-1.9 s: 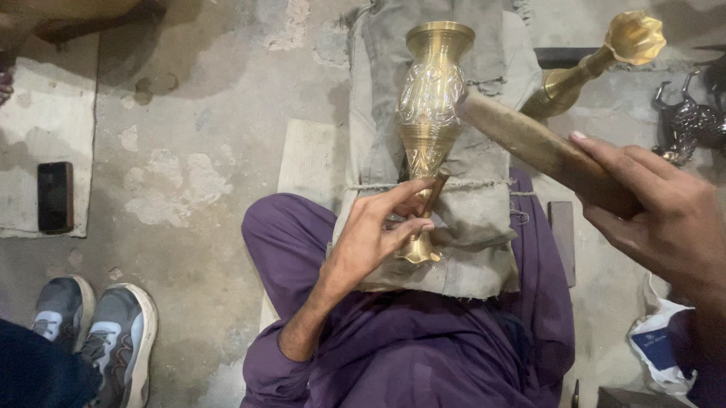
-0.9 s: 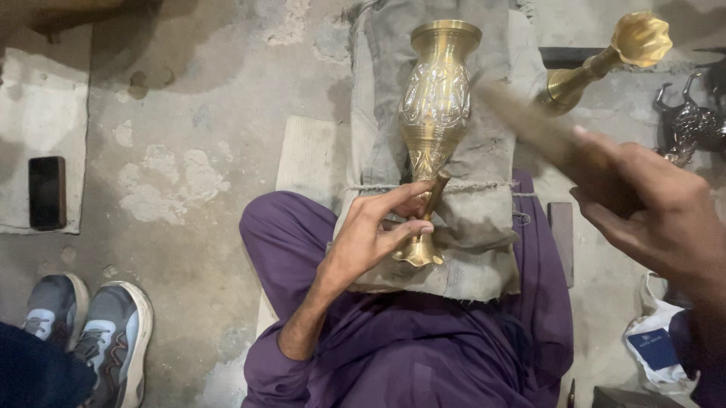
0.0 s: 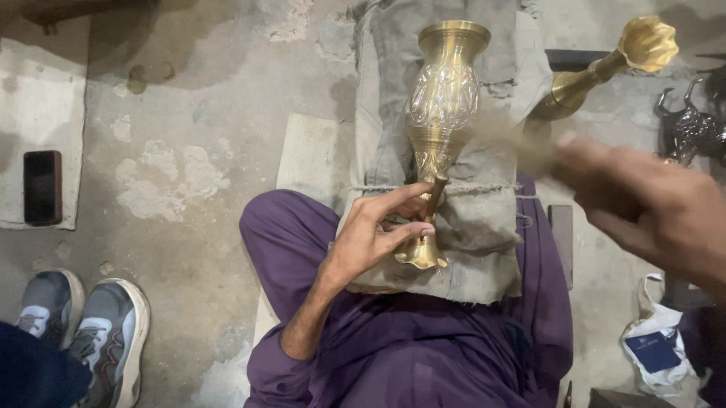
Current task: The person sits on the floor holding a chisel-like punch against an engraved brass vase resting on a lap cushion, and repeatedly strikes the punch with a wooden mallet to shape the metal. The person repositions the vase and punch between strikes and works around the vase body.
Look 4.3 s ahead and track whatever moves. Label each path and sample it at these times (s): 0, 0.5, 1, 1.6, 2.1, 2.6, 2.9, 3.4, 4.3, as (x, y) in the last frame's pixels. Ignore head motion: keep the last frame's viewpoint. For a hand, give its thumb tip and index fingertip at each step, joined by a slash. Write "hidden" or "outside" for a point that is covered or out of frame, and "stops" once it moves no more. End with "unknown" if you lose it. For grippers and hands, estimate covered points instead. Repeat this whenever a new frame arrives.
wooden mallet stick: (556, 162) (560, 128) (531, 178) (534, 162) (524, 173) (545, 131) (549, 153) (541, 127) (541, 119)
right hand: (584, 215)/(562, 143) (581, 194)/(589, 123) (591, 210)/(555, 156) (587, 205)/(563, 143) (589, 205)/(548, 157) (592, 193)/(575, 113) (577, 194)/(544, 145) (588, 182)/(571, 114) (586, 175)/(571, 106)

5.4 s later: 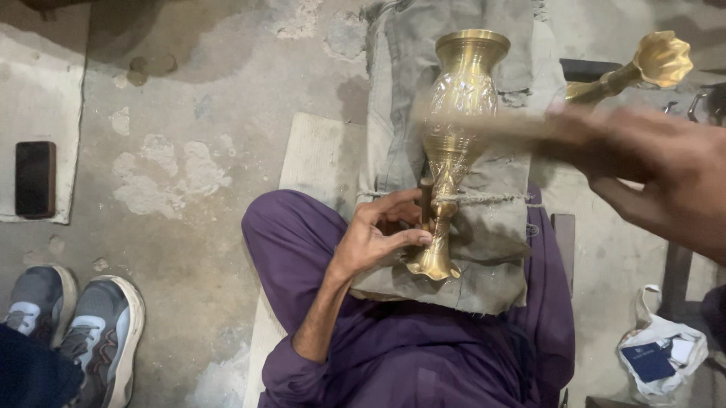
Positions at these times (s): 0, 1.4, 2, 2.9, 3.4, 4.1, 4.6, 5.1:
wooden mallet stick: (533, 136) (515, 220) (444, 231) (431, 228) (608, 260) (528, 185) (504, 192) (536, 184)
metal chisel punch: (427, 207) (345, 240) (390, 265) (368, 262) (392, 201) (436, 205) (440, 206) (443, 205)
engraved brass vase: (455, 145) (455, 145) (442, 143) (439, 145) (455, 146) stops
left hand: (425, 241)/(423, 193) (362, 240)/(363, 223) (387, 267)/(393, 247) (379, 267)/(388, 245) (406, 219)/(391, 177) (436, 232)/(436, 190) (435, 232)/(441, 192) (437, 229)/(444, 188)
right hand: (591, 177)/(561, 119) (507, 273)/(530, 250) (451, 264)/(462, 235) (437, 274)/(446, 241) (468, 271)/(484, 262) (530, 238)/(552, 183) (530, 236)/(534, 179) (551, 243)/(559, 172)

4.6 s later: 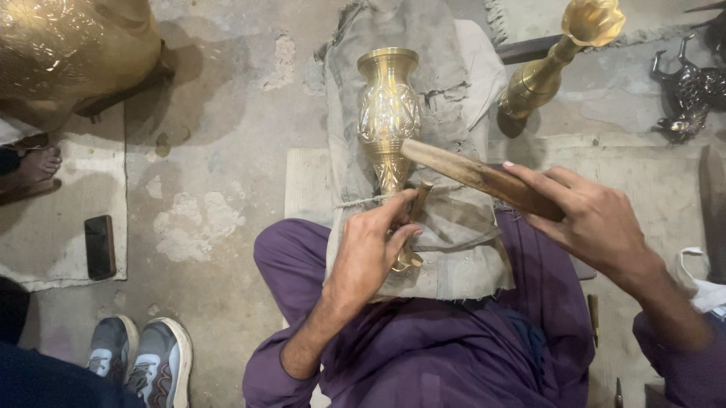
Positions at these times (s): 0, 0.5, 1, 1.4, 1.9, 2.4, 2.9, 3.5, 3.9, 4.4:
wooden mallet stick: (484, 180) (512, 166) (508, 168) (513, 166) (525, 160) (521, 167) (514, 183) (517, 179) (524, 169) (525, 180)
right hand: (522, 219)/(508, 162) (543, 221)/(528, 150) (544, 215)/(531, 150) (544, 217)/(528, 144) (543, 212)/(536, 140) (546, 219)/(532, 147) (551, 231)/(529, 166) (554, 229)/(538, 161) (544, 221)/(533, 147) (556, 224)/(543, 158)

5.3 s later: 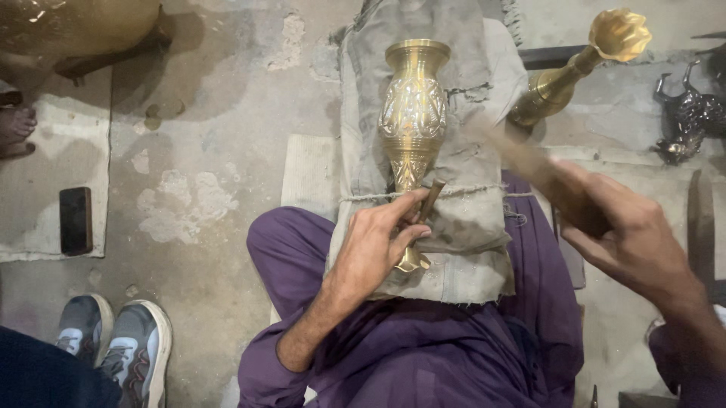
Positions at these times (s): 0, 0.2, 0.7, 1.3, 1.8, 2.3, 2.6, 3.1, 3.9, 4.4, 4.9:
wooden mallet stick: (541, 176) (525, 194) (524, 196) (530, 189) (525, 196) (527, 196) (526, 192) (530, 193) (534, 189) (526, 189) (524, 189)
right hand: (554, 228)/(551, 153) (567, 239)/(548, 176) (574, 246)/(550, 186) (566, 232)/(551, 167) (573, 240)/(552, 183) (581, 242)/(557, 186) (575, 240)/(556, 183) (585, 232)/(559, 180) (594, 225)/(562, 171) (587, 227)/(554, 172) (589, 229)/(553, 177)

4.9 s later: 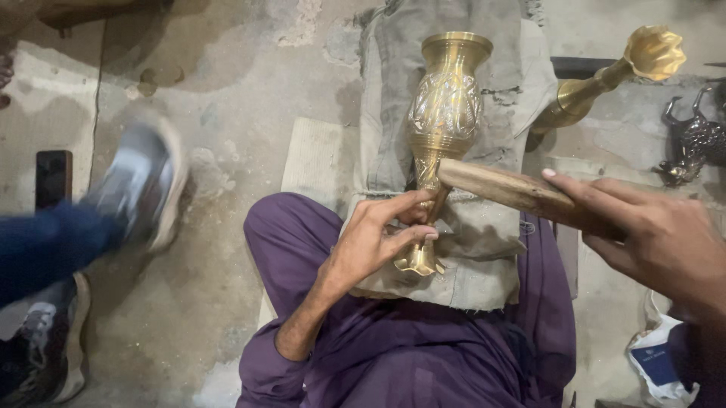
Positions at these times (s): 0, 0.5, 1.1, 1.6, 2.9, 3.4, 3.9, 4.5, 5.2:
wooden mallet stick: (531, 197) (546, 182) (534, 194) (529, 194) (528, 195) (524, 191) (552, 157) (520, 179) (533, 152)
left hand: (435, 236)/(433, 191) (433, 235)/(437, 190) (430, 236)/(433, 192) (429, 239)/(430, 191) (424, 238)/(429, 194) stops
right hand: (592, 243)/(562, 188) (587, 232)/(565, 162) (590, 236)/(564, 181) (588, 232)/(558, 181) (595, 235)/(555, 177) (585, 224)/(548, 173) (577, 206)/(545, 135) (577, 207)/(534, 149) (599, 191)/(555, 124)

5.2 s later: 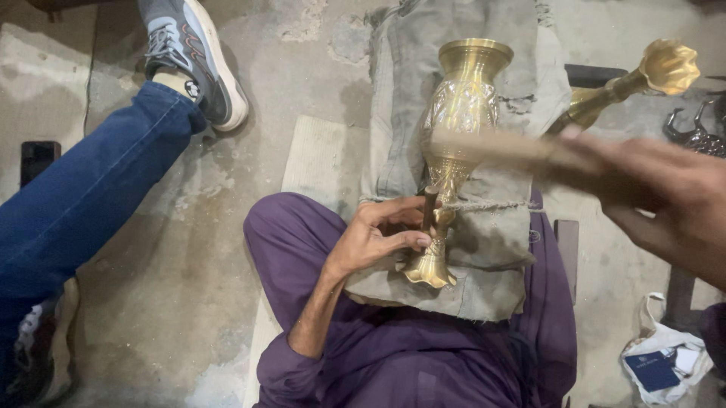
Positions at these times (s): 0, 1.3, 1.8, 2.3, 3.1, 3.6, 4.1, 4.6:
wooden mallet stick: (542, 161) (526, 185) (553, 179) (434, 275) (416, 242) (626, 256) (537, 174) (553, 184)
metal chisel punch: (429, 213) (426, 214) (357, 201) (367, 228) (384, 275) (370, 218) (425, 208) (438, 207)
engraved brass vase: (456, 152) (456, 152) (456, 152) (445, 146) stops
left hand: (424, 241)/(428, 198) (421, 239)/(424, 198) (370, 216)/(358, 186) (383, 262)/(389, 245) (391, 274)/(393, 260) (384, 212)/(377, 195) (432, 234)/(429, 180) (434, 236)/(438, 189)
right hand: (607, 203)/(567, 134) (597, 205)/(545, 154) (582, 238)/(582, 176) (458, 292)/(447, 252) (443, 280)/(444, 246) (488, 273)/(509, 261) (531, 257)/(541, 221) (530, 251)/(544, 216)

